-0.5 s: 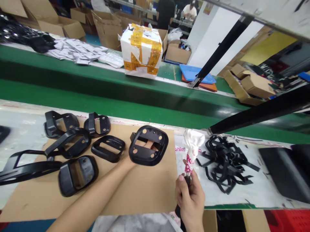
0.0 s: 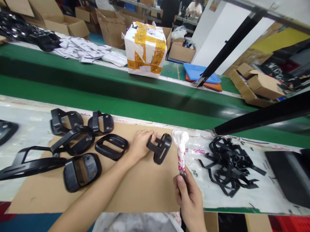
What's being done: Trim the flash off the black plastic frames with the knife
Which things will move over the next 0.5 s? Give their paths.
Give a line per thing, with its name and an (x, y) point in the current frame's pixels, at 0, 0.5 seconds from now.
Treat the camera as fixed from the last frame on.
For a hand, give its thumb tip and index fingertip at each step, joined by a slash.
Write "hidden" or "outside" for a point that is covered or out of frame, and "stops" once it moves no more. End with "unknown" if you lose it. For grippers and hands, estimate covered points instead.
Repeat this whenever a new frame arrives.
black plastic frame with handle: (160, 148) (165, 144)
hammer with white-wrapped head: (181, 176) (173, 177)
left hand: (155, 135)/(155, 142) (152, 139)/(157, 129)

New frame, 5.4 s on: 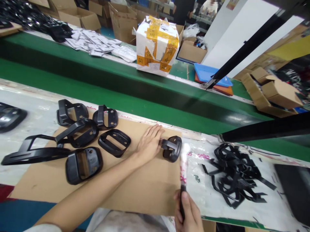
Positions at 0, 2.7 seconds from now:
hammer with white-wrapped head: (184, 185) (193, 185)
right hand: (182, 191)/(174, 200) (187, 189)/(183, 189)

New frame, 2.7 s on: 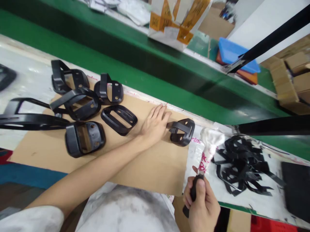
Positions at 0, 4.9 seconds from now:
black plastic frame with handle: (69, 79) (165, 124)
hammer with white-wrapped head: (201, 171) (190, 152)
left hand: (165, 126)/(169, 113) (176, 121)/(163, 121)
right hand: (195, 175)/(188, 173) (222, 154)/(220, 157)

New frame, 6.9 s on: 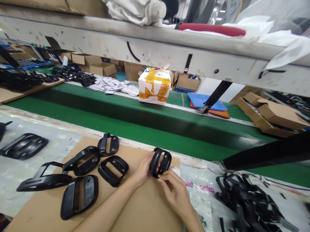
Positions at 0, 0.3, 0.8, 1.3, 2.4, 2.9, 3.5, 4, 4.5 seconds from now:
black plastic frame with handle: (160, 163) (159, 165) (159, 165) (159, 169) (167, 183) (168, 183) (182, 178) (184, 175) (182, 174)
left hand: (156, 153)/(158, 158) (160, 158)/(160, 157) (160, 156)/(160, 157) (158, 157)/(158, 157) (163, 162)/(162, 173) (165, 163)/(164, 172) (168, 169)/(168, 177) (173, 178)/(172, 174) (174, 178)/(171, 173)
right hand: (161, 180)/(158, 182) (158, 181)/(155, 180) (159, 180)/(156, 181) (165, 175)/(162, 177) (174, 189)/(169, 164) (177, 187)/(169, 163) (191, 182)/(186, 162) (188, 182)/(192, 163) (183, 181)/(191, 163)

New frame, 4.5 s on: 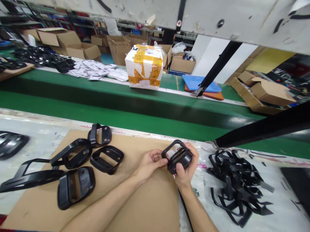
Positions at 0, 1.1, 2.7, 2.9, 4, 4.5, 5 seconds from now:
black plastic frame with handle: (177, 157) (175, 156) (175, 161) (166, 166) (168, 165) (167, 170) (157, 154)
left hand: (169, 161)/(166, 156) (168, 157)/(168, 155) (163, 155)/(163, 165) (160, 150)/(162, 160) (160, 148)/(159, 161) (164, 163)/(161, 166) (151, 149)/(156, 144)
right hand: (178, 163)/(185, 145) (176, 163)/(185, 146) (184, 164)/(181, 147) (175, 168)/(169, 149) (176, 170)/(171, 148) (166, 179)/(167, 154) (177, 174)/(180, 163)

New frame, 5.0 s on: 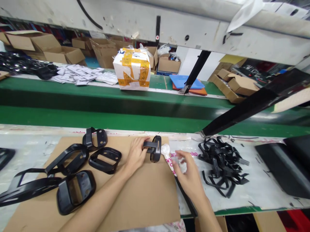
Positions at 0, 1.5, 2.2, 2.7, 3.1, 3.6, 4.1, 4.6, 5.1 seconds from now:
black plastic frame with handle: (153, 148) (159, 153) (157, 153) (144, 152) (150, 151) (160, 149) (160, 151) (157, 158) (159, 151)
hammer with white-wrapped head: (176, 178) (169, 182) (165, 183) (176, 180) (170, 177) (174, 169) (175, 174) (168, 167) (176, 177)
left hand: (147, 144)/(152, 140) (147, 148)/(151, 139) (146, 149)/(151, 140) (151, 150)/(152, 149) unknown
right hand: (173, 163)/(174, 153) (165, 178)/(163, 181) (160, 180)/(157, 181) (167, 176)/(170, 168) (159, 172)/(161, 164) (163, 162)/(164, 162) (164, 168)/(165, 172) (159, 159)/(164, 167) (173, 173)/(171, 176)

